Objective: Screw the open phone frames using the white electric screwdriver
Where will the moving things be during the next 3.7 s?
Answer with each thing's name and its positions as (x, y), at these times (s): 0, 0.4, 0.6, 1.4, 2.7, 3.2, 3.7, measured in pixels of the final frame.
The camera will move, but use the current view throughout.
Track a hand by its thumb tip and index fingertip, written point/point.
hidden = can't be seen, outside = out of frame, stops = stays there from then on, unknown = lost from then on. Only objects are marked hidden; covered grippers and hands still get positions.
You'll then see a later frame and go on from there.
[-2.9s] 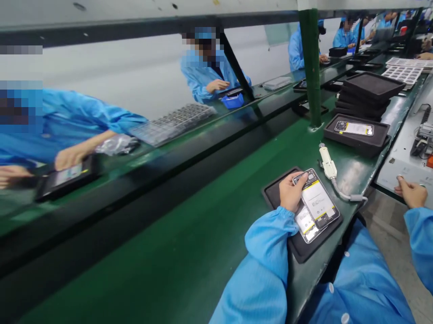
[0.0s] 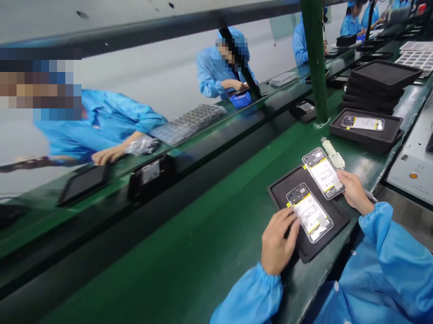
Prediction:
open phone frame with white battery: (323, 174) (324, 175) (321, 179) (319, 185) stops
open phone frame with white battery: (309, 212) (309, 212) (309, 212) (309, 212) (309, 212) (309, 212) (290, 224)
black foam tray: (308, 212) (308, 212) (308, 212) (308, 212) (308, 212) (308, 212) (287, 222)
left hand: (300, 224)/(300, 215) (309, 257)/(306, 254) (296, 264)/(292, 261) (286, 268)/(281, 269) (276, 271)/(273, 255) (258, 251)/(248, 235) (270, 249)/(247, 235)
right hand: (335, 173)/(329, 174) (333, 171)/(331, 175) (330, 175)/(328, 177) (351, 150)/(332, 147) (357, 159)/(343, 148) (303, 208)/(304, 201) (290, 230)/(293, 227)

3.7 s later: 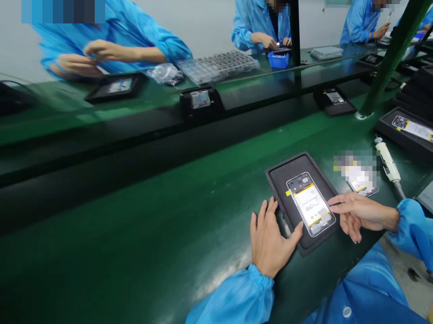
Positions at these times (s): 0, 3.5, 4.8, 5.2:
open phone frame with white battery: (357, 176) (348, 173) outside outside
open phone frame with white battery: (311, 204) (333, 98) hidden outside
black foam tray: (306, 201) (333, 105) hidden outside
right hand: (330, 210)/(327, 209) (338, 195)/(349, 172) outside outside

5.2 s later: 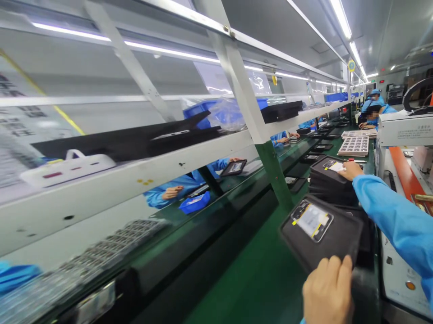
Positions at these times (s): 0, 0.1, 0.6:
open phone frame with white battery: (311, 221) (329, 214) (335, 216)
black foam tray: (321, 236) (336, 226) (341, 227)
left hand: (341, 269)/(347, 264) (362, 244)/(365, 242) (381, 248)/(376, 243)
right hand: (338, 173)/(343, 168) (336, 186)/(335, 172) (343, 177)/(343, 176)

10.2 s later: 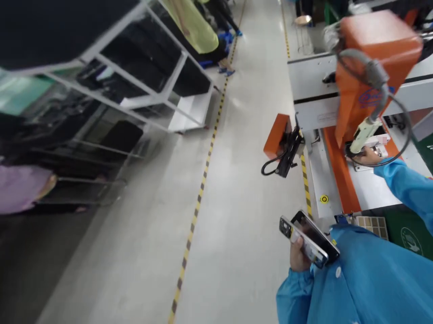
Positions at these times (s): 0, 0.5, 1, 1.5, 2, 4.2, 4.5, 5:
open phone frame with white battery: (317, 234) (314, 225) (308, 222) (242, 245) (126, 269) (284, 27) (306, 39) (335, 42)
open phone frame with white battery: (302, 242) (301, 234) (293, 240) (175, 306) outside (279, 28) (306, 22) (348, 40)
left hand: (300, 237)/(307, 227) (304, 230)/(306, 221) (295, 235)/(299, 232) (201, 285)/(206, 263) (110, 294)/(142, 267) (281, 33)/(284, 42) (309, 30)/(311, 35) (350, 47)/(350, 48)
right hand: (347, 160)/(350, 157) (349, 153)/(352, 159) (320, 220)/(319, 219) (260, 232)/(262, 227) (148, 257)/(174, 245) (288, 25)/(293, 33) (313, 44)/(313, 51) unknown

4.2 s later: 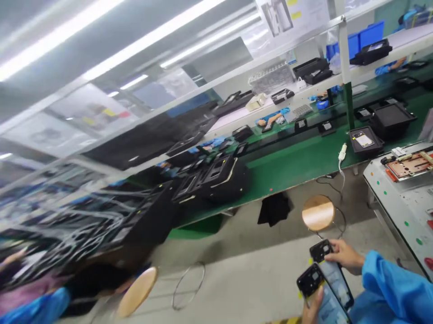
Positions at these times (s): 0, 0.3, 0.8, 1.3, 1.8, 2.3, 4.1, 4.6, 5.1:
open phone frame with white battery: (333, 273) (337, 220) (321, 181) (312, 158) stops
open phone frame with white battery: (322, 295) (292, 226) (299, 172) (296, 164) stops
left hand: (318, 292)/(319, 288) (298, 221)/(297, 222) (302, 172)/(302, 173) (282, 180)/(277, 178) (282, 182)/(276, 177) (279, 184)/(278, 183) (314, 154)/(314, 149) (313, 155)/(314, 148) (307, 154)/(309, 149)
right hand: (323, 263)/(320, 253) (335, 209)/(338, 212) unknown

